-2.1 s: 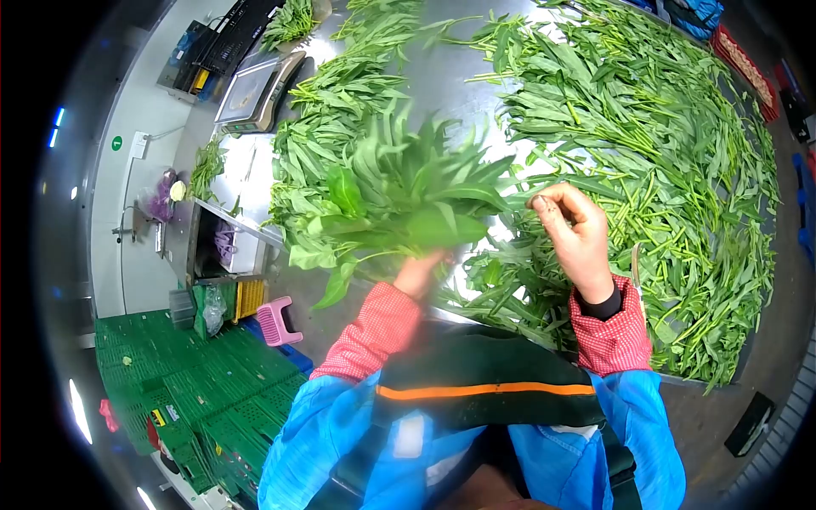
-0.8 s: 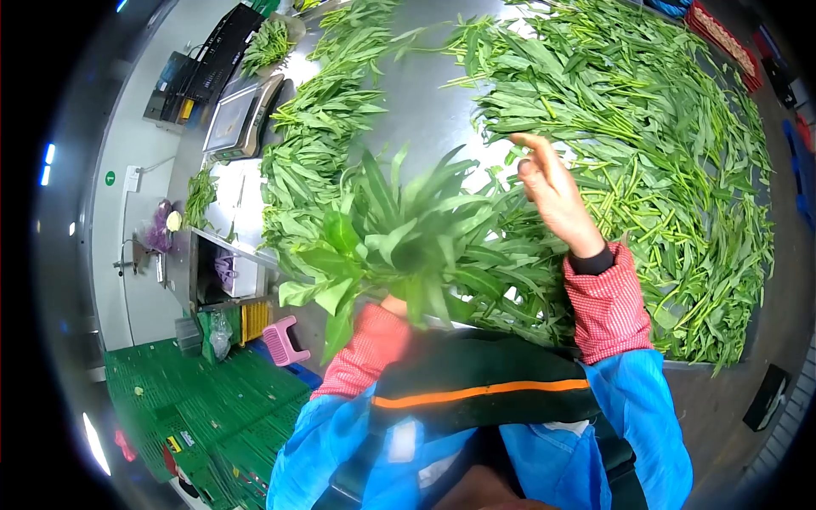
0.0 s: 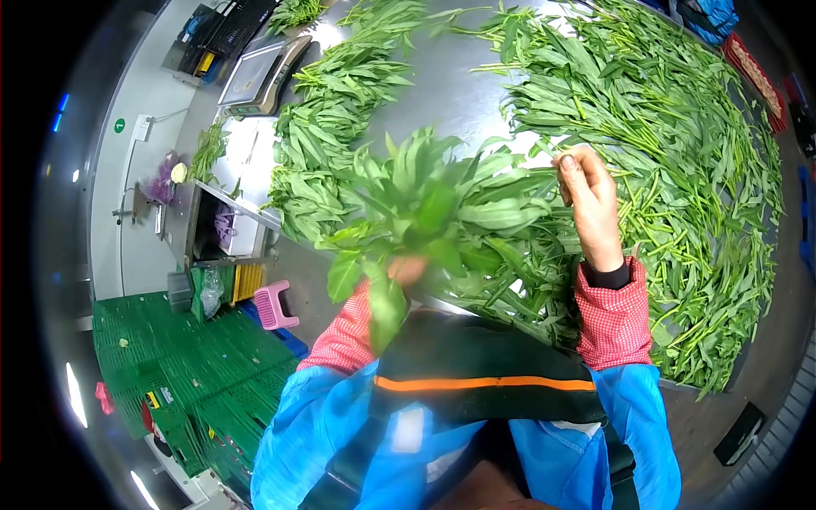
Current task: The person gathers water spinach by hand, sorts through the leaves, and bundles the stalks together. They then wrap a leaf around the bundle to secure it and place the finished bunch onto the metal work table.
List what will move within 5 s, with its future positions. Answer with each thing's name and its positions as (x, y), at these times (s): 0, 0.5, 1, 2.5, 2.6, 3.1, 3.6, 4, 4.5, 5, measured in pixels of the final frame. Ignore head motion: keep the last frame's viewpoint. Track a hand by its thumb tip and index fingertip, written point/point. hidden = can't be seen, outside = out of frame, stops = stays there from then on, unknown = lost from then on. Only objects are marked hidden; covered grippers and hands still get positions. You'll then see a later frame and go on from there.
bunch of water spinach: (421, 219) (418, 214) (425, 216) (427, 228) (427, 229) (452, 230) (437, 211) (419, 202) (424, 199) (436, 197)
left hand: (430, 237)/(435, 226) (429, 232)/(432, 220) (434, 228)/(435, 212) (402, 217)/(403, 208) (407, 216)/(408, 206) (413, 214)/(412, 202) (403, 203)/(416, 201) (410, 218)/(420, 213) (433, 228)/(436, 223) (441, 233)/(442, 229)
right hand: (558, 163)/(558, 166) (481, 217)/(490, 201) (449, 245)/(456, 212) (468, 209)/(470, 168) (462, 209)/(464, 186) (569, 206)/(579, 211) (490, 244)/(495, 200) (469, 264)/(469, 261) (471, 275)/(474, 271) (478, 270)/(483, 268)

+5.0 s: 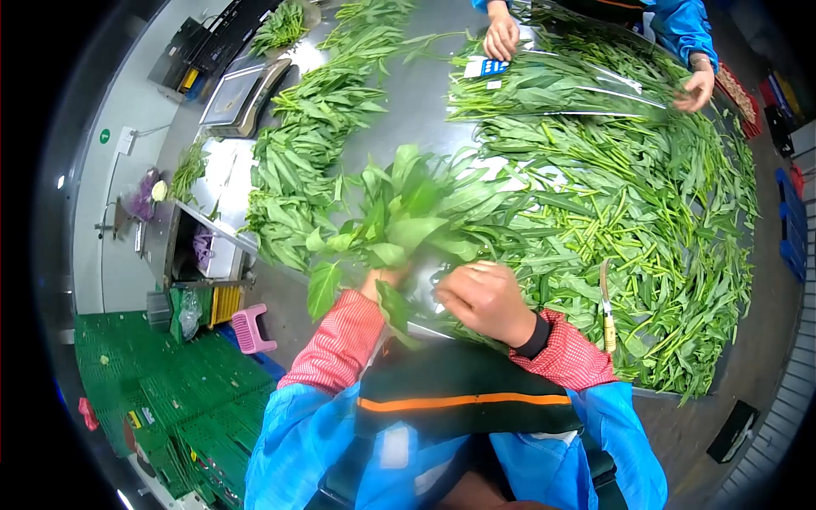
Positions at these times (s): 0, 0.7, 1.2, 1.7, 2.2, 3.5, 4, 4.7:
bunch of water spinach: (405, 223) (410, 222) (415, 219) (401, 222) (404, 221) (383, 209) (427, 227) (405, 242)
left hand: (411, 258)/(412, 254) (415, 264)/(416, 256) (426, 255)/(426, 246) (422, 259)/(425, 259) (422, 263)/(425, 259) (409, 262)/(420, 256) (386, 244)/(388, 234) (359, 240)/(347, 225)
right hand: (444, 293)/(448, 291) (445, 289)/(453, 285) (445, 284)/(456, 280) (459, 269)/(461, 266) (469, 225)/(486, 205) (460, 270)/(464, 259) (490, 214)/(473, 213) (448, 232)/(459, 192)

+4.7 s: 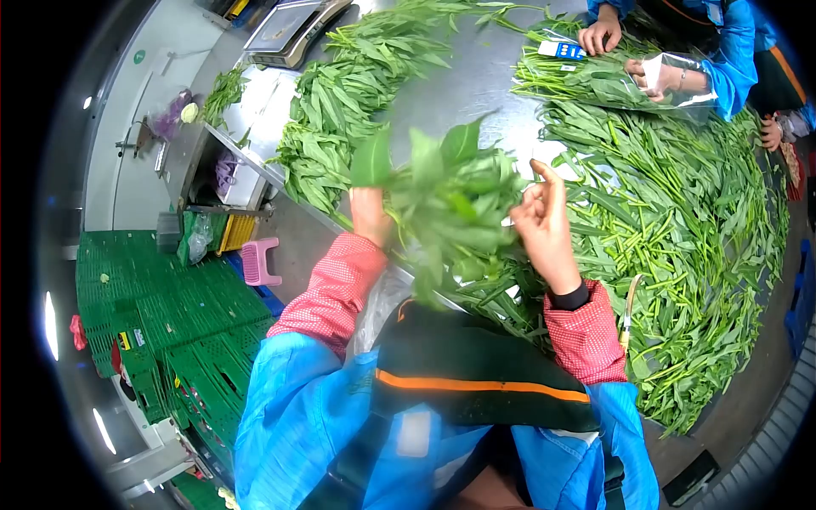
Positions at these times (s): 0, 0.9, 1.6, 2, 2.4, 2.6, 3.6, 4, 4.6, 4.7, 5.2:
bunch of water spinach: (449, 207) (384, 187) (373, 133) (382, 121) (383, 123) (385, 131) (409, 122) (416, 125) (416, 125) (413, 123) (406, 127)
left hand: (400, 194)/(390, 176) (415, 193)/(417, 182) (405, 169)/(413, 161) (406, 167)/(416, 156) (410, 167)/(416, 154) (412, 173)/(415, 155) (411, 176)/(419, 170) (418, 180)/(424, 172) (417, 179)/(421, 175) (416, 176)/(421, 172) (413, 175)/(419, 167)
right hand: (506, 209)/(525, 170) (413, 276)/(390, 263) (399, 111)/(396, 88) (414, 105)/(425, 78) (387, 101)/(387, 86) (392, 106)/(401, 94) (436, 110)/(460, 93) (450, 116)/(460, 107) (453, 130)/(458, 119) (456, 131)/(461, 122) (454, 135)/(458, 132)

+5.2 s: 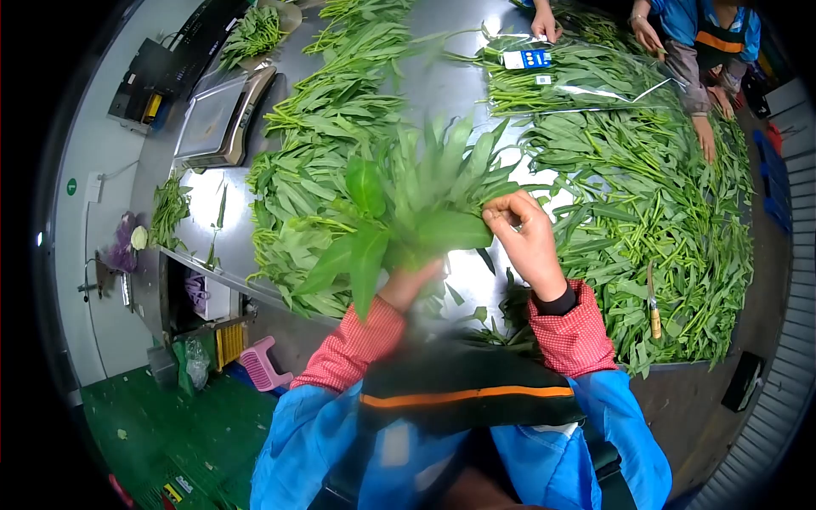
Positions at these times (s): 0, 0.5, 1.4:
right hand: (489, 218)/(490, 212) (499, 228)/(498, 226) (455, 243)/(466, 201)

